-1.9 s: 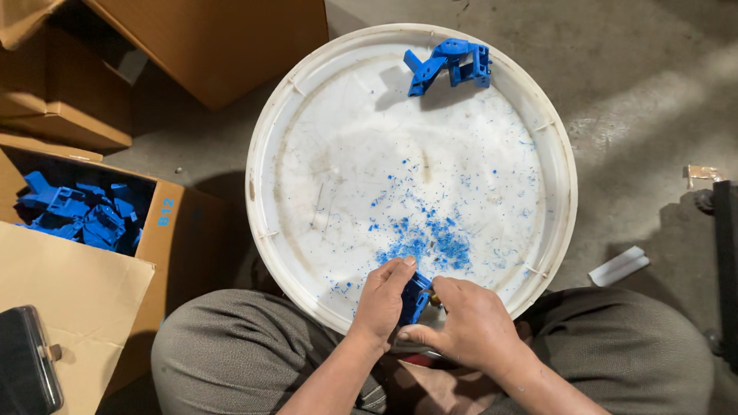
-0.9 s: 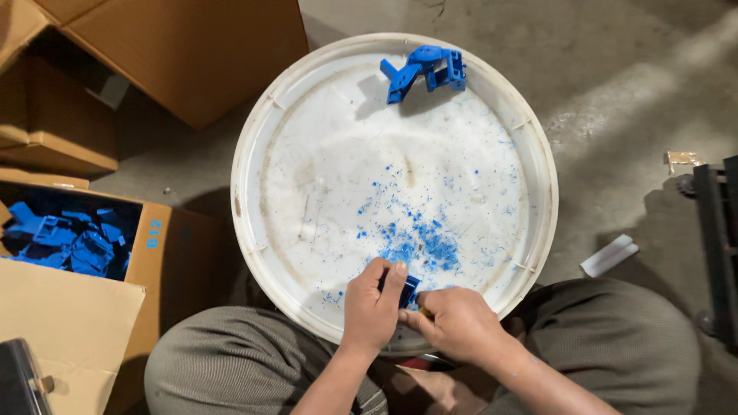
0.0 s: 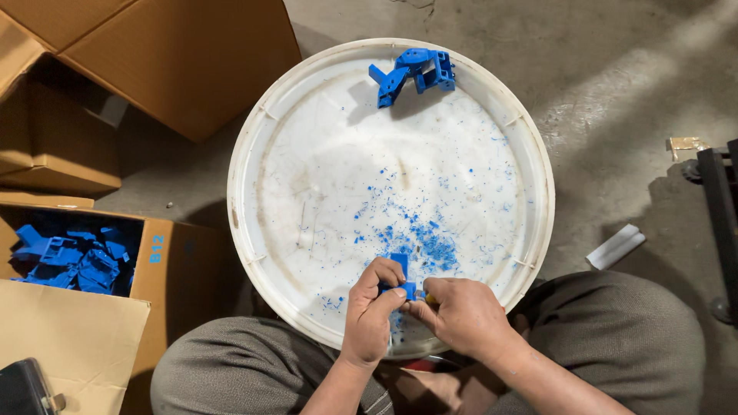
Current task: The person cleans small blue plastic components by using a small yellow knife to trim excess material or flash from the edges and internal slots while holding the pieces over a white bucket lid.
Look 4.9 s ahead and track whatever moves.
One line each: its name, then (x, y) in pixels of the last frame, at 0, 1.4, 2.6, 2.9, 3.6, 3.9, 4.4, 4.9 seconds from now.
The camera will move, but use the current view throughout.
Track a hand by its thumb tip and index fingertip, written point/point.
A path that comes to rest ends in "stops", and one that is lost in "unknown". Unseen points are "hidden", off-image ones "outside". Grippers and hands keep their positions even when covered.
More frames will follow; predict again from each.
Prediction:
blue plastic component: (399, 281) (383, 285) (386, 287) (387, 283) (387, 284) (388, 277) (395, 290) (397, 290)
small yellow knife: (432, 300) (430, 290) (432, 287) (436, 283) (445, 263) (435, 267) (442, 286) (438, 292)
left hand: (400, 295)/(394, 292) (378, 249)/(377, 274) (381, 249)/(380, 276) (382, 246)/(378, 277) (377, 242)/(381, 267) (404, 261)/(396, 263) (398, 256)/(406, 268) (410, 264)/(408, 277)
right hand: (407, 308)/(434, 303) (399, 299)/(403, 293) (399, 302)/(401, 290) (399, 298)/(402, 282) (431, 265)/(424, 251) (425, 274)/(420, 261) (416, 287)/(418, 286) (418, 296)/(433, 302)

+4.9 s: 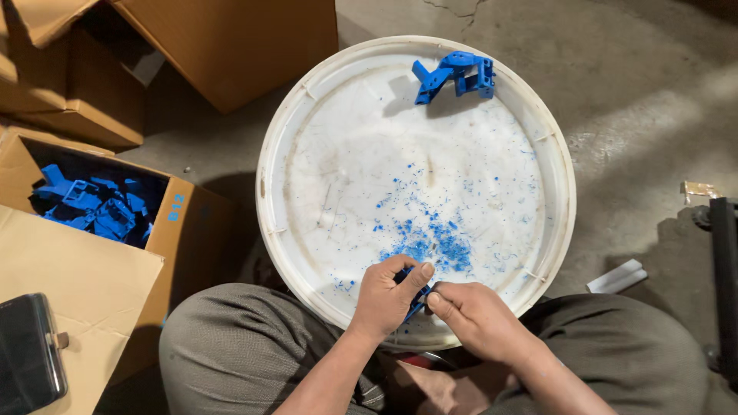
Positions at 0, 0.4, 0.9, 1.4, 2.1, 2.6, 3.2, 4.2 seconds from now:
blue plastic component: (413, 293) (411, 289) (411, 294) (410, 295) (410, 289) (409, 287) (406, 286) (404, 281)
small yellow knife: (452, 301) (446, 292) (440, 294) (436, 296) (455, 313) (454, 310) (459, 308) (456, 315)
left hand: (431, 269)/(424, 282) (412, 257)/(408, 278) (416, 258)/(410, 281) (416, 258)/(412, 278) (411, 253)/(407, 278) (410, 249)/(405, 277) (404, 246)/(398, 277) (387, 243)/(393, 268)
right hand: (432, 301)/(445, 311) (418, 318)/(435, 282) (407, 329)/(431, 288) (405, 335)/(435, 294) (405, 325)/(434, 313) (404, 323)/(433, 307) (403, 320)/(434, 307) (401, 314)/(434, 315)

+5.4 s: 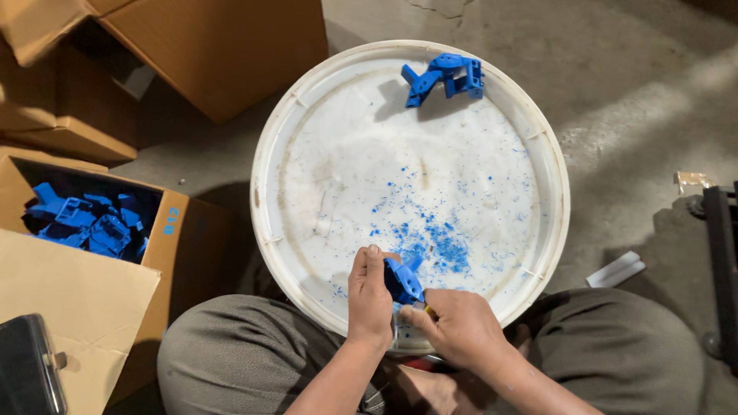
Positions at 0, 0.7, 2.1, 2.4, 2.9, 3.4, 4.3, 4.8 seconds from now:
blue plastic component: (401, 280) (412, 300) (408, 305) (402, 291) (396, 287) (397, 284) (406, 286) (406, 285)
small yellow knife: (432, 310) (449, 284) (462, 295) (445, 307) (439, 302) (450, 299) stops
left hand: (369, 249)/(390, 263) (410, 260)/(411, 275) (421, 269)/(415, 283) (403, 258)/(402, 270) (383, 254)/(388, 266) (382, 245)/(388, 262) (397, 248)/(398, 268) (396, 247)/(398, 267)
right hand: (405, 310)/(431, 314) (432, 281)/(435, 284) (423, 306)/(439, 294) (419, 303)/(431, 298) (420, 311)/(419, 279) (404, 319)/(418, 284) (402, 314)/(426, 291) (403, 313)/(425, 292)

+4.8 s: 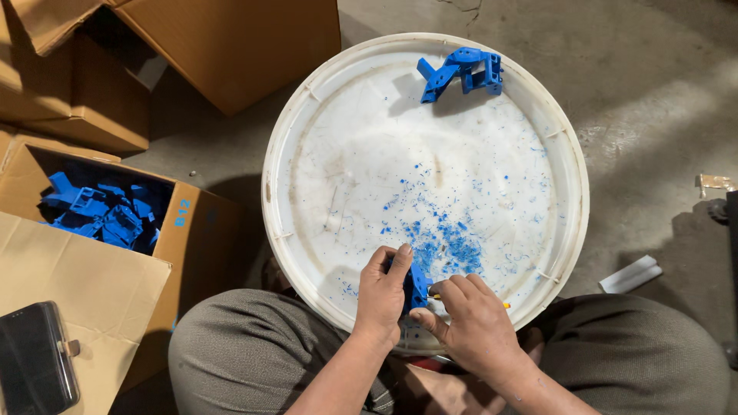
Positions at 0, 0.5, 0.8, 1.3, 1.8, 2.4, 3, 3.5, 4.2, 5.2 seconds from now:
blue plastic component: (416, 286) (415, 290) (415, 284) (409, 287) (413, 288) (413, 286) (403, 284) (409, 288) (341, 244) (387, 287)
small yellow knife: (465, 301) (462, 320) (452, 300) (451, 301) (460, 311) (456, 320) (447, 295) (442, 284) (446, 290) (404, 313)
left hand: (407, 247)/(408, 267) (412, 252)/(412, 267) (411, 250)/(407, 262) (399, 252)/(399, 264) (395, 242)/(403, 272) (392, 243)/(402, 270) (373, 247)/(400, 264) (396, 274)/(391, 262) (345, 238)/(334, 236) (383, 266)/(374, 274)
right hand: (412, 315)/(436, 294) (411, 326)/(444, 322) (420, 314)/(437, 290) (420, 320)/(435, 287) (414, 320)/(444, 308) (411, 325)/(445, 324) (420, 316)/(429, 289) (425, 290)/(426, 287) (452, 304)/(441, 276) (421, 334)/(411, 315)

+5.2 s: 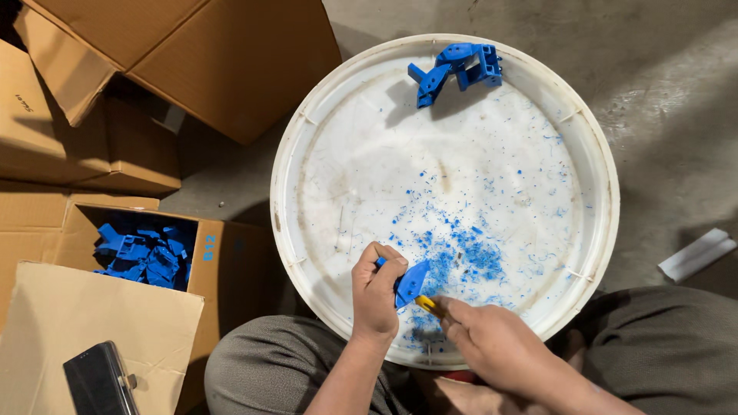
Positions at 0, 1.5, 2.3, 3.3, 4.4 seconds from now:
right hand: (450, 326)/(439, 308) (457, 323)/(438, 292) (453, 321)/(445, 296) (453, 319)/(448, 310) (456, 315)/(450, 295)

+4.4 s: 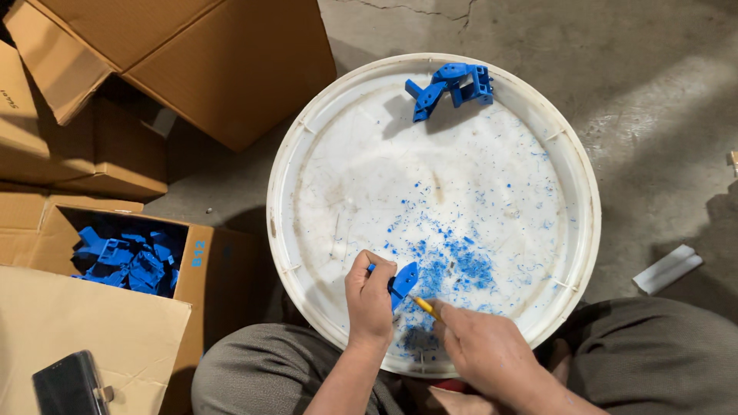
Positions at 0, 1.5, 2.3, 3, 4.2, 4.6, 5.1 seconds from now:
blue plastic component: (401, 284) (416, 286) (419, 304) (418, 293) (412, 285) (415, 296) (416, 297)
small yellow knife: (429, 309) (463, 300) (449, 314) (447, 302) (453, 293) (453, 306) (452, 306)
left hand: (391, 264)/(387, 276) (452, 310)/(428, 264) (442, 343)/(437, 294) (452, 323)/(437, 289) (447, 307)/(425, 272) (443, 326)/(432, 284) (445, 327)/(433, 286)
right hand: (441, 326)/(434, 305) (456, 290)/(450, 303) (454, 324)/(451, 305) (458, 316)/(454, 295) (458, 301)/(453, 297) (456, 314)/(458, 305) (456, 313)/(456, 304)

